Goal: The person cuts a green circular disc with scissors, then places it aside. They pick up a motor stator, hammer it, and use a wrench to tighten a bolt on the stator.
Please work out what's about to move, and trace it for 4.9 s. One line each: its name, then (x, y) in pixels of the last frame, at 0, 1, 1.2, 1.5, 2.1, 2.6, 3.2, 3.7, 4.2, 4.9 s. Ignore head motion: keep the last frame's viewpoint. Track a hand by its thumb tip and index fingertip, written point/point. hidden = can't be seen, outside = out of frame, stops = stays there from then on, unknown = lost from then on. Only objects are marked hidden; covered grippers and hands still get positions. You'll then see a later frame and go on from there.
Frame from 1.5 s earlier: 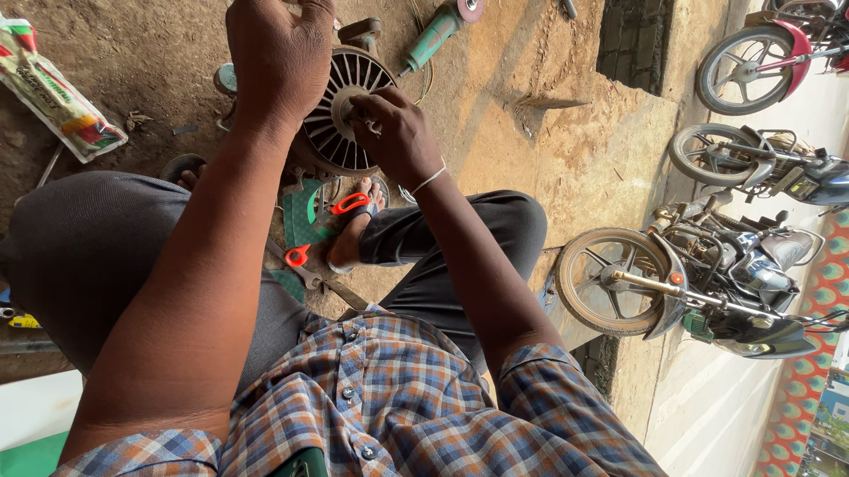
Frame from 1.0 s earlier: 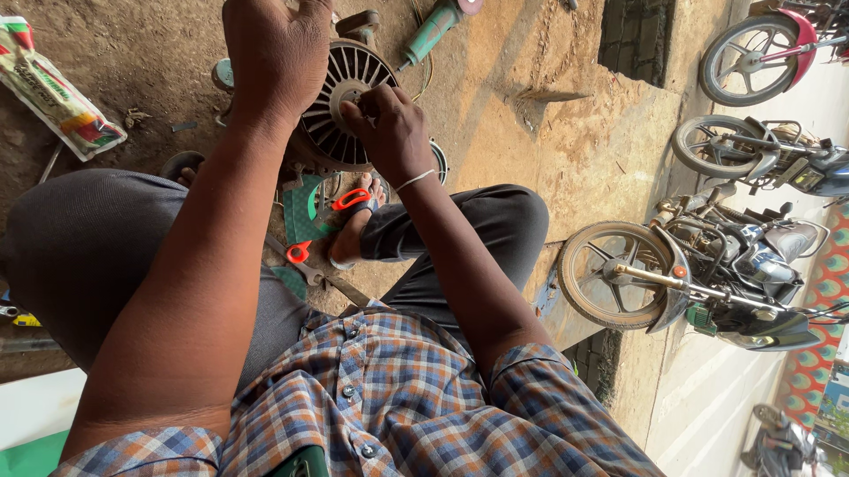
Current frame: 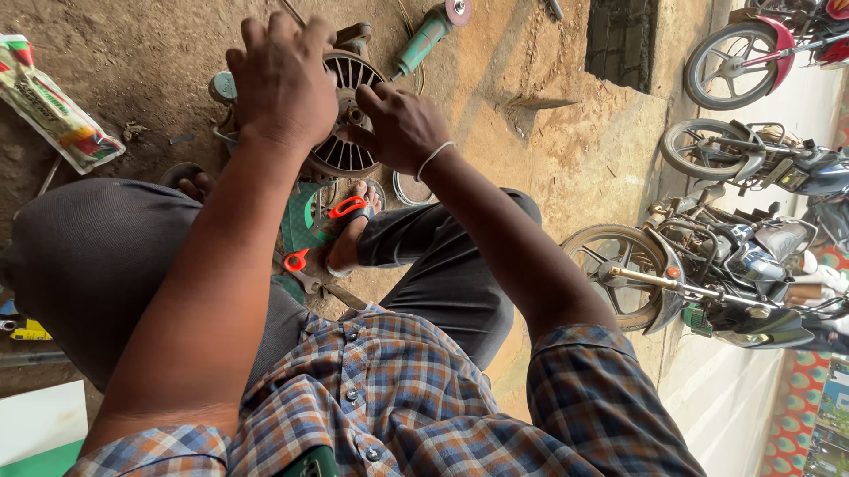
small brass hex nut: hidden hidden (420, 153) hidden hidden hidden hidden (358, 102) (362, 104) (358, 110)
left hand: (321, 69)/(322, 29) (354, 105)/(347, 111) (362, 50)/(359, 45) (324, 26)/outside (340, 27)/outside (342, 34)/outside (349, 46)/(346, 27) (358, 121)/(356, 80) (365, 120)/(358, 95) (346, 118)/(363, 98)
right hand: (338, 135)/(365, 102) (443, 145)/(413, 132) (440, 146)/(404, 143) (406, 135)/(387, 122) (338, 121)/(346, 97) (332, 112)/(354, 108) (337, 109)/(365, 110) (453, 83)/(464, 67) (439, 85)/(445, 74) (434, 93)/(440, 82)

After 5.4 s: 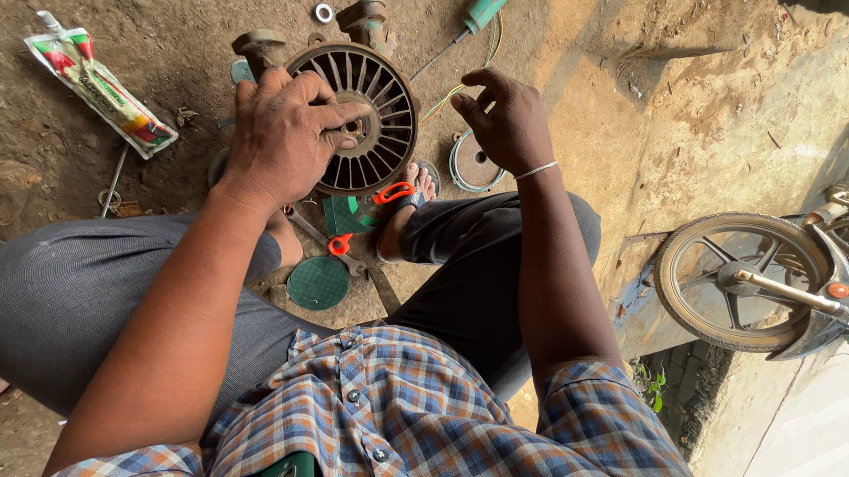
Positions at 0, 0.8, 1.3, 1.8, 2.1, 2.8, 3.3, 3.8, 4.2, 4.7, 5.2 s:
dark steel combination wrench: (321, 240) (321, 240) (321, 240) (321, 240) (321, 240) (321, 240) (321, 240) hidden hidden hidden (395, 222)
green gasket sheet offcut: (346, 215) (346, 215) (346, 215) (346, 215) (346, 215) (346, 215) (346, 215) hidden hidden hidden (377, 233)
left hand: (345, 138)/(362, 117) (358, 140)/(349, 112) (342, 133)/(360, 125) (348, 138)/(368, 110) (355, 140)/(350, 115) (346, 141)/(348, 117) (343, 144)/(340, 108) (320, 108)/(331, 76) (296, 82)/(305, 47) (295, 89)/(308, 55) (335, 94)/(328, 38)
right hand: (452, 99)/(466, 80) (450, 102)/(463, 83) (449, 104)/(463, 84) (449, 105)/(463, 87) (448, 106)/(462, 87) (448, 107)/(461, 86) (428, 189)/(443, 186) (357, 238)/(371, 235) (355, 240)/(362, 239) (356, 248)/(354, 246) (404, 261)/(396, 240)

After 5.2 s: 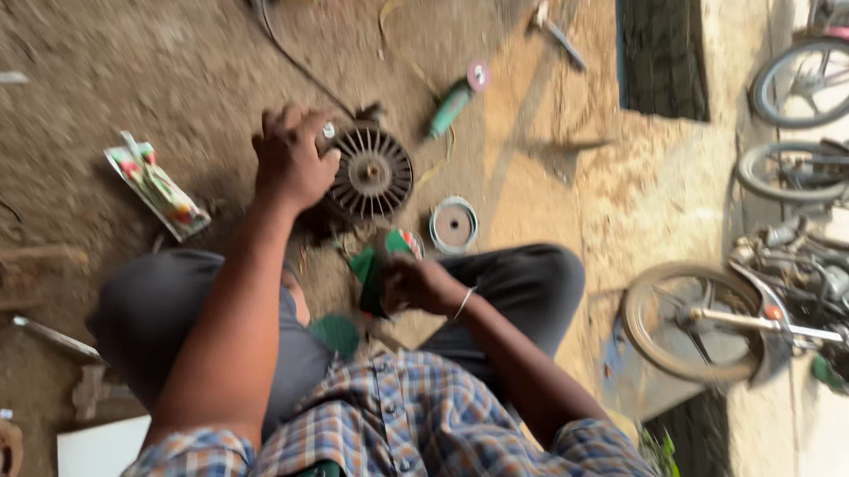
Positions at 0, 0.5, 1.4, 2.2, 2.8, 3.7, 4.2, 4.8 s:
small brass hex nut: (371, 171) (357, 158) (358, 159) (351, 154) (353, 154) (308, 92) (275, 46) (355, 137)
dark steel combination wrench: (385, 265) (404, 188) (400, 190) (395, 194) (429, 163) (483, 31) (489, 95) (494, 116)
green gasket sheet offcut: (371, 272) (364, 247) stops
left hand: (337, 157)/(332, 119) (364, 175)/(353, 149) (361, 176)/(355, 154) (362, 173)/(351, 150) (360, 172)/(351, 153) (243, 72)/(238, 59) (275, 62)/(274, 50) (356, 153)/(354, 132)
right hand: (397, 296)/(387, 280) (419, 211)/(416, 191) (414, 212)/(406, 186) (412, 218)/(406, 194) (440, 193)/(441, 174) (498, 83)/(502, 65) (492, 126)/(494, 113) (491, 129)/(492, 115)

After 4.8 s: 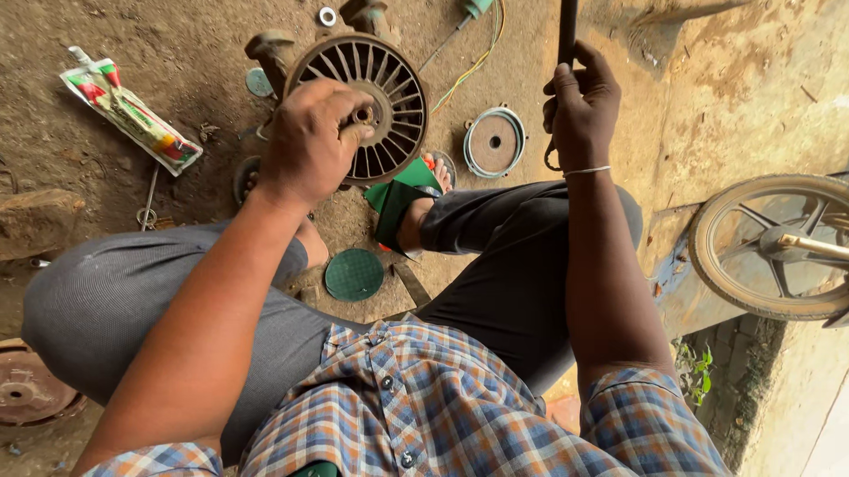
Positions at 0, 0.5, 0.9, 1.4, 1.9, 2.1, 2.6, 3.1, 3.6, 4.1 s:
dark steel combination wrench: (566, 53) (538, 49) (542, 52) (538, 53) stops
left hand: (369, 129)/(364, 102) (377, 134)/(364, 110) (370, 135)/(368, 113) (362, 130)/(377, 118) (372, 144)/(369, 102) (365, 136)/(372, 108) (365, 139)/(371, 113) (361, 133)/(379, 121) (373, 143)/(368, 108) (362, 132)/(373, 110)
right hand: (562, 68)/(565, 45) (535, 60)/(538, 38) (539, 62)/(542, 41) (536, 65)/(538, 44) (535, 66)/(538, 46) (536, 64)/(538, 45) (532, 66)/(536, 47) stops

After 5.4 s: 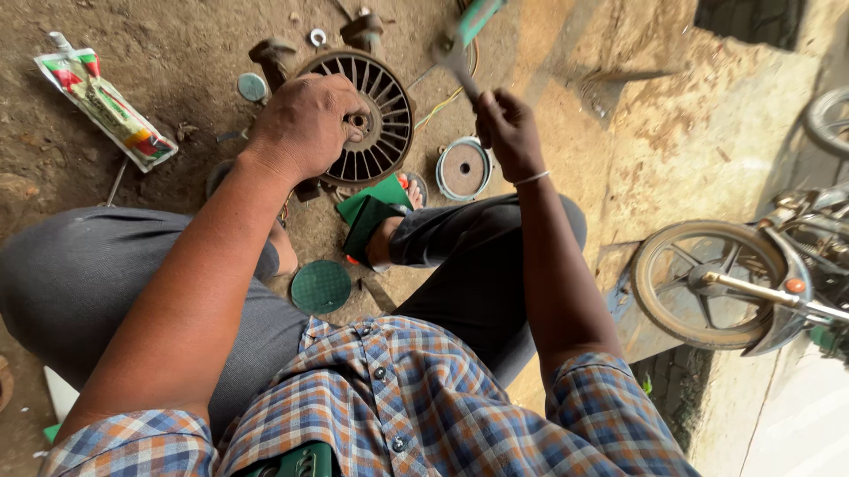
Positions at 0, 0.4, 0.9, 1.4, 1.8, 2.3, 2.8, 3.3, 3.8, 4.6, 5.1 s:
dark steel combination wrench: (478, 99) (458, 97) (440, 70) (435, 77) (421, 81) (435, 103) (417, 214) (448, 97) (418, 55) (424, 132) (469, 135)
left hand: (358, 133)/(360, 109) (370, 146)/(335, 41) (377, 160)/(328, 60) (377, 147)/(337, 70) (379, 153)/(336, 72) (376, 151)/(337, 71) (371, 139)/(338, 67) (385, 150)/(336, 69) (391, 157)/(341, 72) (394, 164)/(339, 68) (394, 158)/(342, 67)
right hand: (480, 100)/(476, 115) (428, 117)/(468, 107) (411, 98)/(442, 80) (402, 105)/(429, 80) (365, 131)/(398, 106) (366, 129)/(391, 119) (375, 140)/(375, 164) (371, 117)/(402, 119) (361, 127)/(385, 109) (377, 119)/(396, 142) (427, 114)/(438, 116)

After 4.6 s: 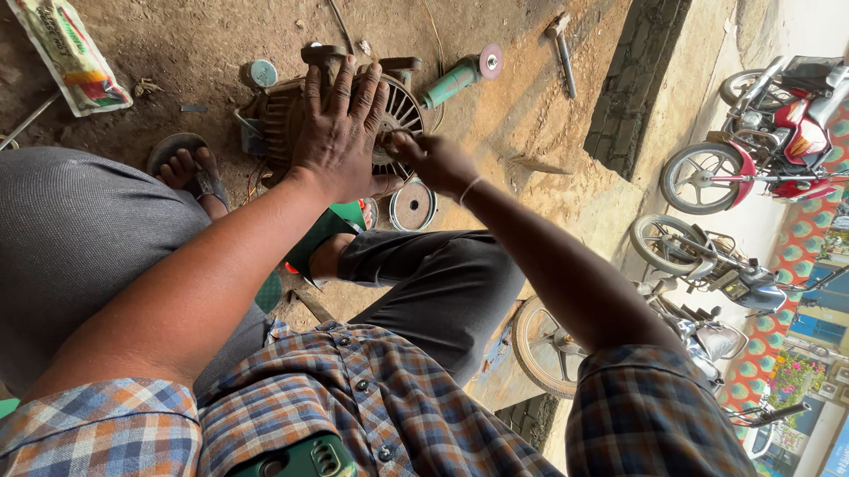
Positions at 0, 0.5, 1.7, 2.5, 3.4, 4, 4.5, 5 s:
dark steel combination wrench: (431, 162) (474, 176) (476, 85) (507, 80) (365, 246) (484, 144) (454, 82) (460, 85)
left hand: (401, 183)/(380, 82) (403, 177)/(383, 82) (413, 156)/(399, 92) (389, 215)/(412, 120) (375, 151)/(384, 91) (400, 177)/(380, 93) stops
right hand: (395, 137)/(398, 162) (444, 148)/(448, 153) (403, 125)/(411, 123) (442, 127)/(444, 102) (371, 197)/(359, 209) (436, 156)/(462, 163) (413, 124)/(432, 105) (419, 124)/(439, 119)

